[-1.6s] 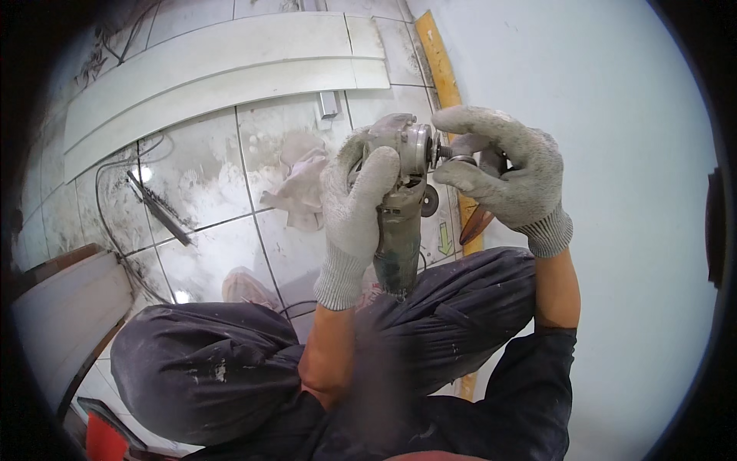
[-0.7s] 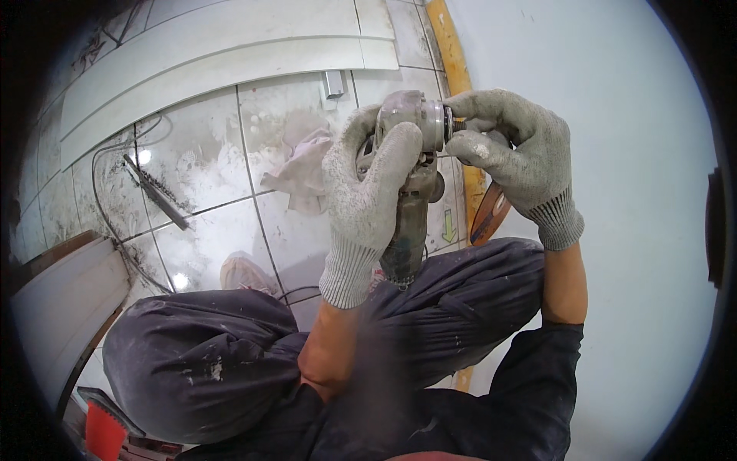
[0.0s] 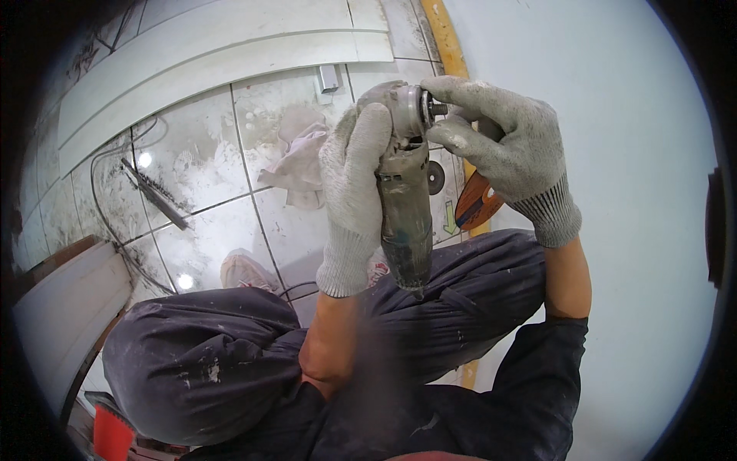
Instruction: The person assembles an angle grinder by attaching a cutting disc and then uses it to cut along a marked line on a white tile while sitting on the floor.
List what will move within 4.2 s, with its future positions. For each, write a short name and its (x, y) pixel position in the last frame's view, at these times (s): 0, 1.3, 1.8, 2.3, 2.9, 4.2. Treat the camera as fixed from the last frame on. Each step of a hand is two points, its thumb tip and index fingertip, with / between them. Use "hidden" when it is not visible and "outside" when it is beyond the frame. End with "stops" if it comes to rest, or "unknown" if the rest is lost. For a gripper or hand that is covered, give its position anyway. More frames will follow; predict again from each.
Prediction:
angle grinder: (403, 188) (397, 204) (403, 204) (405, 222) (405, 207) (383, 256)
orange and black cutting disc: (479, 198) (476, 174) (487, 156) (446, 157) (458, 114) (356, 126)
metal lock nut: hidden (428, 97) (428, 106) (431, 113) (434, 121) hidden
left hand: (370, 107)/(398, 103) (318, 127)/(394, 112) (363, 123)/(402, 117) (374, 135)/(403, 123) (355, 133)/(411, 139) (326, 162)/(344, 147)
right hand: (424, 139)/(429, 87) (440, 93)/(441, 83) (468, 43)/(467, 50) (398, 48)/(410, 42) (499, 35)/(508, 1) (380, 222)/(338, 205)

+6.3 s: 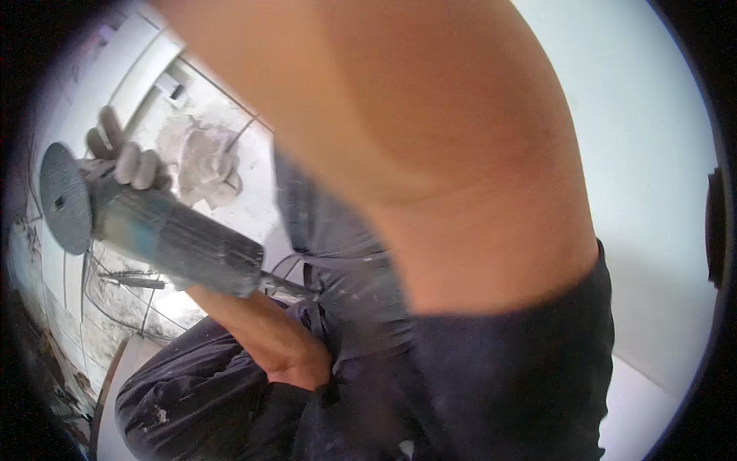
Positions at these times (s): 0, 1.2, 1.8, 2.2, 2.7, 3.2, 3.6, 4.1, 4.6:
angle grinder: (155, 226) (178, 172) (174, 178) (186, 176) (183, 180) (181, 182) (186, 181) (184, 186) (125, 183)
orange and black cutting disc: (64, 199) (129, 120) (125, 123) (135, 117) (133, 118) (132, 121) (135, 120) (132, 125) (92, 120)
metal lock nut: hidden (58, 158) (60, 163) (63, 159) (65, 156) (69, 157) (76, 154) (77, 158) (93, 116)
left hand: (84, 189)/(92, 139) (113, 181)/(139, 115) (109, 179)/(135, 115) (109, 181)/(147, 115) (105, 187)/(141, 121) (108, 186)/(137, 123) (109, 191)/(145, 125) (108, 194)/(135, 133) (112, 178)/(89, 142)

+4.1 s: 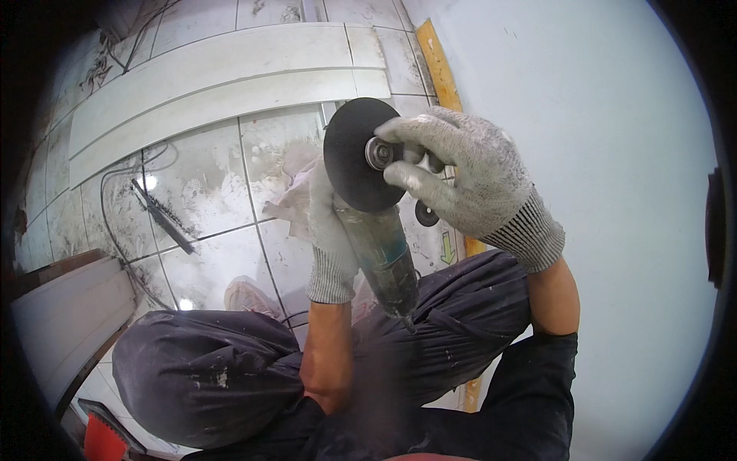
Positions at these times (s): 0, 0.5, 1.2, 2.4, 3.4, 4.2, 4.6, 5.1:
angle grinder: (374, 232) (376, 202) (390, 216) (350, 211) (353, 222) (364, 228) (364, 225) (329, 224)
orange and black cutting disc: (367, 154) (392, 139) (404, 154) (324, 153) (344, 163) (371, 160) (372, 164) (336, 174)
metal lock nut: (380, 152) (397, 139) (411, 149) (329, 153) (354, 171) (372, 168) (380, 166) hidden
left hand: (302, 171)/(351, 155) (387, 196)/(345, 128) (392, 197)/(365, 142) (315, 168)/(302, 152) (332, 184)/(303, 150) (360, 185)/(334, 139) (362, 175)/(344, 147) (327, 180)/(319, 168)
right hand: (396, 167)/(401, 138) (402, 156)/(409, 134) (412, 163)/(417, 136) (343, 247)/(359, 204) (361, 187)/(361, 154) (371, 172)/(388, 155) (373, 179)/(392, 175) (334, 181)/(347, 184)

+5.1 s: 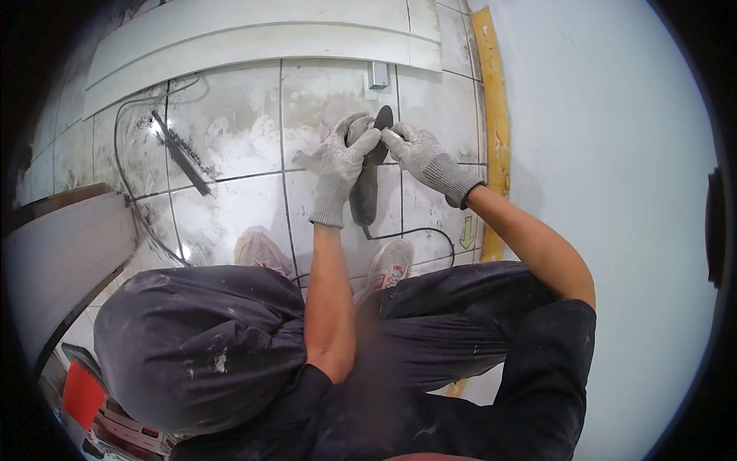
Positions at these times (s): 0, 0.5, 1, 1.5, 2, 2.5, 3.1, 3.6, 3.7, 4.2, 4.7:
angle grinder: (365, 176) (357, 185) (361, 189) (360, 189) (357, 193) (355, 193) (353, 190) (357, 192) (358, 194) (366, 197) (364, 197)
orange and black cutting disc: (382, 127) (361, 138) (370, 144) (372, 146) (369, 151) (367, 152) (364, 149) (377, 159) (379, 160) (392, 163) (390, 167)
left hand: (374, 129)/(364, 118) (358, 132)/(353, 130) (366, 135)/(361, 134) (372, 145)/(364, 132) (369, 144)/(357, 139) (363, 146)/(355, 143) (361, 145)/(353, 139) (340, 160)/(355, 153) (342, 163)/(357, 158) (353, 170)/(372, 159) (354, 174)/(372, 162)
right hand: (380, 133)/(388, 140) (363, 142)/(370, 141) (374, 153)/(379, 141) (378, 149)/(382, 139) (377, 160)/(383, 150) (369, 157)/(374, 150) (367, 156)/(375, 138) (367, 186)/(373, 127) (367, 186)/(375, 128) (379, 194)/(393, 132) (380, 183)/(397, 136)

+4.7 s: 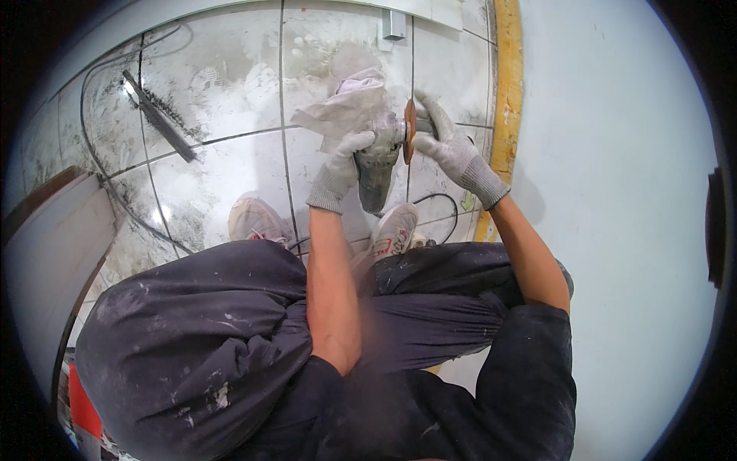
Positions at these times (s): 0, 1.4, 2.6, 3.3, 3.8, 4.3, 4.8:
angle grinder: (377, 161) (390, 159) (406, 164) (401, 165) (398, 166) (408, 164) (417, 171)
orange and black cutting disc: (409, 130) (419, 112) (439, 127) (438, 136) (435, 137) (440, 132) (440, 126)
left hand: (368, 136)/(386, 123) (381, 127)/(396, 122) (402, 125)/(416, 126) (396, 129)/(415, 127) (395, 135)/(413, 129) (407, 132)/(423, 129) (410, 139)/(417, 137)
right hand: (403, 150)/(416, 96) (422, 113)/(413, 92) (441, 135)/(442, 97) (441, 136)/(442, 103) (427, 143)/(435, 103) (456, 120)/(440, 101) (453, 118)/(434, 118)

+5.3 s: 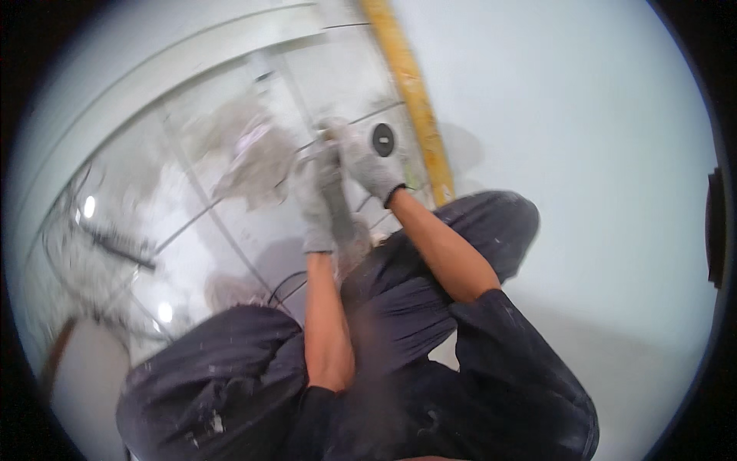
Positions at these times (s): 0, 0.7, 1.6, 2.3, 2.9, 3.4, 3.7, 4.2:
angle grinder: (330, 182) (319, 197) (330, 184) stops
left hand: (305, 163)/(311, 152) (291, 154)/(306, 139) (306, 159)/(313, 153) stops
right hand: (333, 130)/(320, 128) (323, 127)/(317, 113) (331, 124)/(319, 126) (328, 123)/(316, 131) stops

